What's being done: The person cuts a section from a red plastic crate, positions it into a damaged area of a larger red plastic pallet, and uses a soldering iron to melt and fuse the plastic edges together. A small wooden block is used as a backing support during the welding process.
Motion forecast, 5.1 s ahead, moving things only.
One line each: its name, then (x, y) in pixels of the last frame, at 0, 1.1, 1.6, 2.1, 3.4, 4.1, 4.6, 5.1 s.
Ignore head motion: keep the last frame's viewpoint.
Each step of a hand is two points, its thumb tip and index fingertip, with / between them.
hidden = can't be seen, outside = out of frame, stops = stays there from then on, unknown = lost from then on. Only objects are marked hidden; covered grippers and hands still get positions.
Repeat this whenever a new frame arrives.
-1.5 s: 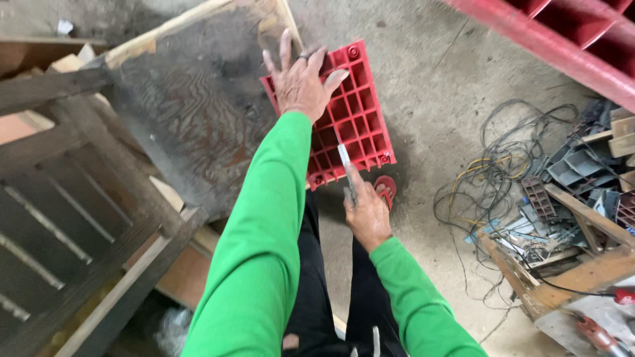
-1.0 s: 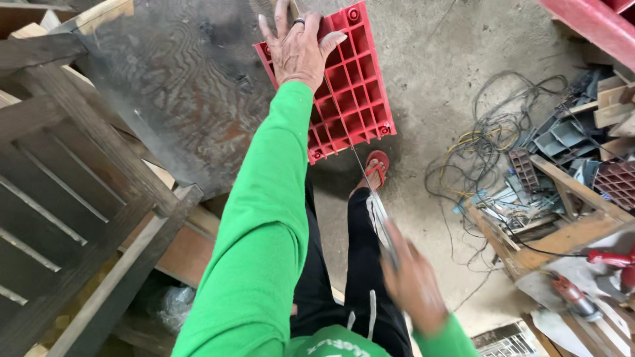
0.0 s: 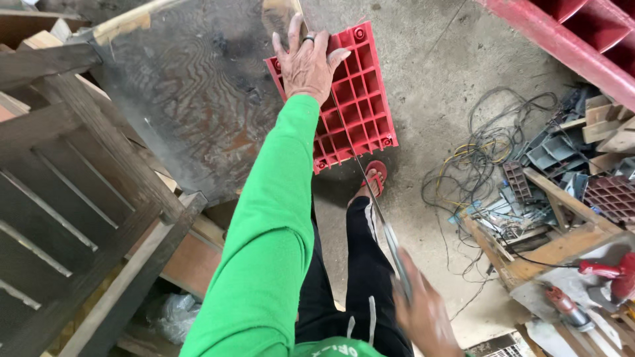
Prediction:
hand saw with wrapped handle: (380, 213) (363, 156) (369, 152) (375, 157) (412, 233) (397, 184) (469, 273) (477, 250)
red ribbed plastic piece with burr: (365, 89) (365, 89) (369, 96) (364, 87) (366, 83) (364, 88) (346, 30) (294, 60)
left hand: (347, 50)/(324, 41) (332, 65)/(328, 39) (335, 60)/(325, 35) (334, 61)/(323, 38) (332, 50)/(321, 25) (338, 59)/(327, 36) (335, 59)/(321, 27) (241, 64)/(218, 37)
right hand: (392, 274)/(399, 235) (353, 190)/(361, 164) (358, 175)/(361, 145) (365, 197)/(370, 171) (403, 284)/(409, 252) (375, 213)/(383, 187) (449, 289)/(465, 263) (456, 282)/(471, 254)

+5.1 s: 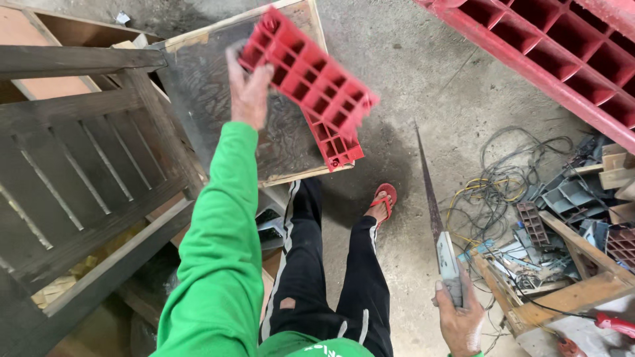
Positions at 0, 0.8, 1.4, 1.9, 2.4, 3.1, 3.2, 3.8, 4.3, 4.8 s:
red ribbed plastic piece: (332, 141) (332, 141) (316, 70) (399, 205) outside outside outside outside outside outside
red ribbed plastic piece with burr: (310, 71) (332, 116) (325, 128) (354, 224) outside outside outside outside outside outside
left hand: (268, 70)/(254, 49) (353, 115)/(307, 112) (334, 117)/(303, 110) (355, 213)/(353, 173) outside/(359, 352) outside outside outside outside outside
right hand: (440, 289)/(457, 264) (455, 295)/(474, 259) (437, 241)/(456, 204) (430, 247)/(387, 227) outside outside outside outside outside outside

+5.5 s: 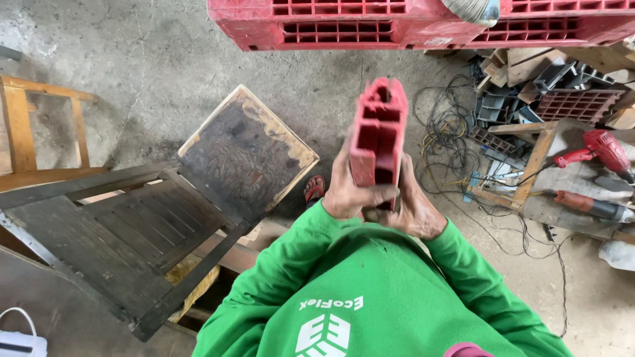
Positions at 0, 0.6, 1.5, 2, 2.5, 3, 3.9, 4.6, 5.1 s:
red ribbed plastic piece: (392, 139) (373, 144) (363, 158) (345, 156) (353, 148) (444, 133) outside outside outside
red ribbed plastic piece with burr: (365, 144) (354, 148) (343, 162) (324, 162) (292, 159) (378, 143) outside outside outside
large red plastic pallet: (422, 22) (422, 22) (422, 22) (422, 22) (422, 22) (422, 22) (422, 22) (422, 22) outside
left hand: (391, 195)/(376, 122) (367, 124)/(349, 96) (350, 130)/(353, 130) (324, 132)/(320, 110) (239, 135)/(281, 116) (353, 85)/(382, 87) outside outside outside
right hand: (370, 212)/(384, 153) (364, 179)/(371, 125) (367, 172)/(366, 143) (346, 192)/(349, 141) (371, 188)/(350, 170) (450, 168)/(435, 150) outside outside (574, 20)/(555, 25)

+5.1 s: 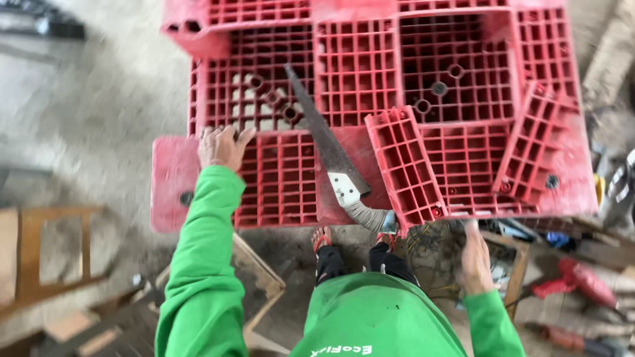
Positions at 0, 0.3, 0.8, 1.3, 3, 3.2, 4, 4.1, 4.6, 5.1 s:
large red plastic pallet: (367, 104) (354, 109) (356, 60) (371, 38) (374, 155) (370, 151) (350, 67) (348, 60) (347, 61) (345, 53)
left hand: (251, 130)/(235, 135) (247, 123)/(230, 132) (236, 131)/(222, 144) (240, 125)/(227, 142) (263, 72)/(248, 64) (269, 77)/(254, 79) (265, 76)/(248, 94) (264, 76)/(247, 95) (264, 76)/(251, 92) (264, 74)/(253, 92)
right hand: (474, 225)/(465, 216) (466, 205)/(455, 206) (478, 205)/(466, 191) (481, 201)/(468, 189) (458, 250)/(467, 237) (500, 212)/(501, 205) (517, 201)/(505, 200) (517, 200)/(505, 199) (519, 201)/(507, 201) (522, 200)/(513, 200)

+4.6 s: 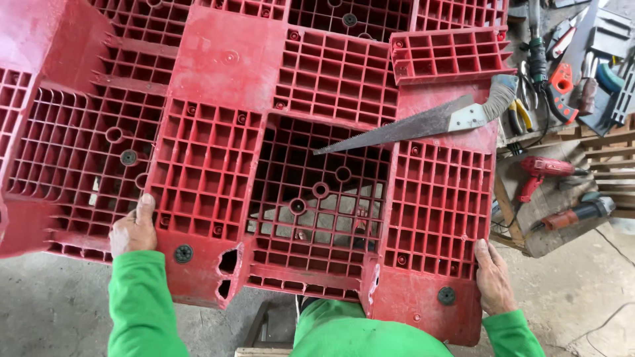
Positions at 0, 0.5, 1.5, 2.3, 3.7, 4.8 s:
large red plastic pallet: (243, 144) (239, 132) (247, 152) (215, 130) (77, 123) (41, 129)
left hand: (147, 194)/(142, 209) (146, 191)/(145, 208) (170, 186)/(175, 196) (150, 176)/(144, 180) outside (43, 208)/(73, 189)

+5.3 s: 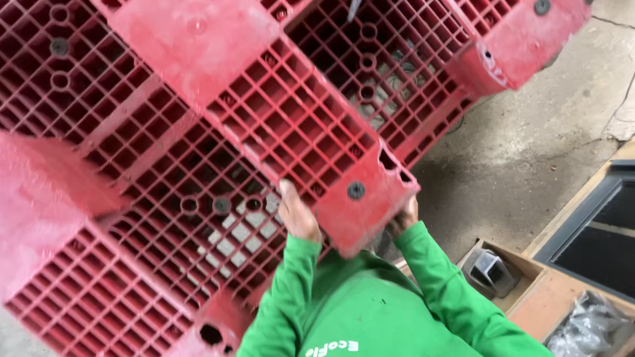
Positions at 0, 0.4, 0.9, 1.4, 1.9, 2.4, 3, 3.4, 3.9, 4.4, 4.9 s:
red ribbed plastic piece with burr: outside outside outside outside outside outside outside outside outside outside (436, 122)
large red plastic pallet: (228, 139) (226, 95) (230, 104) (237, 92) stops
left hand: (287, 189)/(287, 177) (280, 187)/(301, 205) (272, 182)/(295, 200) (290, 139)/(251, 138) outside outside outside outside outside outside (445, 136)/(437, 100)
right hand: (412, 179)/(386, 176) (407, 168)/(379, 174) (397, 167)/(376, 180) (405, 167)/(405, 178) outside outside outside outside outside outside (484, 105)/(455, 103)

